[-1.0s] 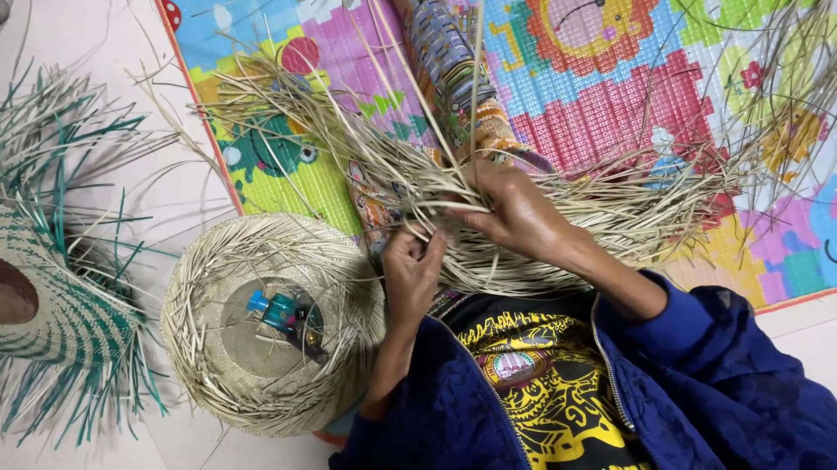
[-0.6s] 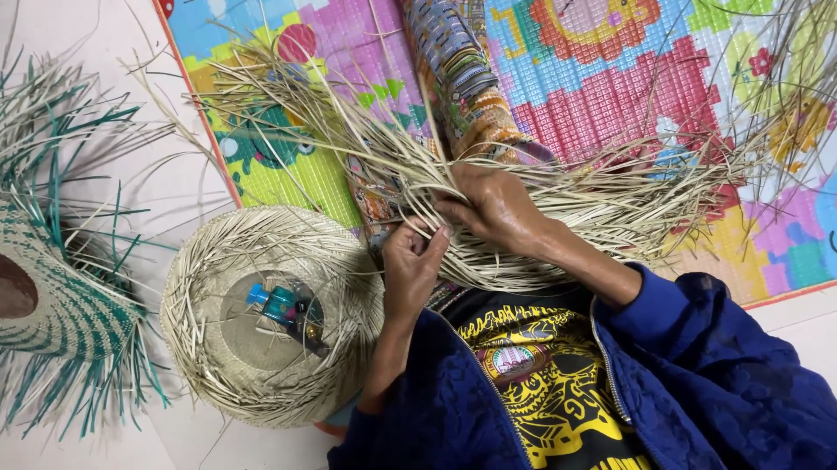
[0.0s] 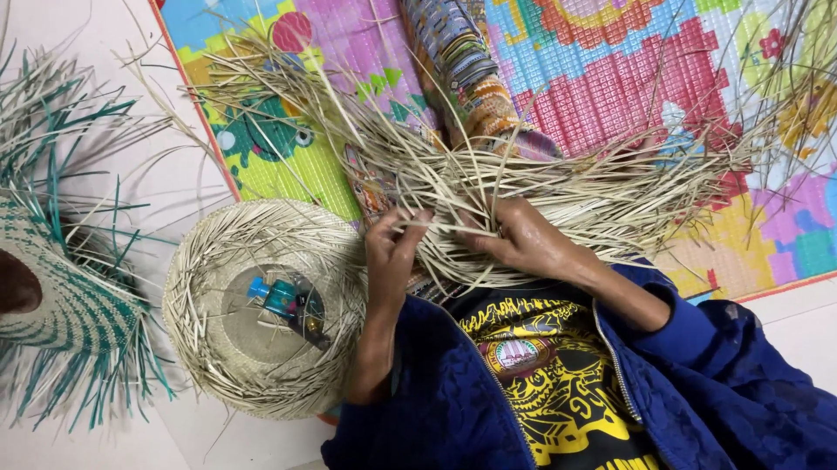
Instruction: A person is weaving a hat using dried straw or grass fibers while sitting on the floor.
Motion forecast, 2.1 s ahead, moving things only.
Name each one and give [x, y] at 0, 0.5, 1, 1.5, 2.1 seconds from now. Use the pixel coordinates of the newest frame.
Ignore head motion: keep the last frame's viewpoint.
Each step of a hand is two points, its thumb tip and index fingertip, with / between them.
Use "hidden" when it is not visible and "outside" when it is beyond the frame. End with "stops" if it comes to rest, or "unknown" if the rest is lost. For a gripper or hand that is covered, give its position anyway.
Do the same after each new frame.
left hand: [425, 220]/[428, 226] [428, 224]/[426, 239] [451, 225]/[449, 239] [440, 222]/[442, 231] [433, 207]/[426, 236]
right hand: [466, 245]/[468, 231] [457, 245]/[465, 238] [465, 174]/[476, 159] [453, 219]/[453, 201] [474, 214]/[461, 215]

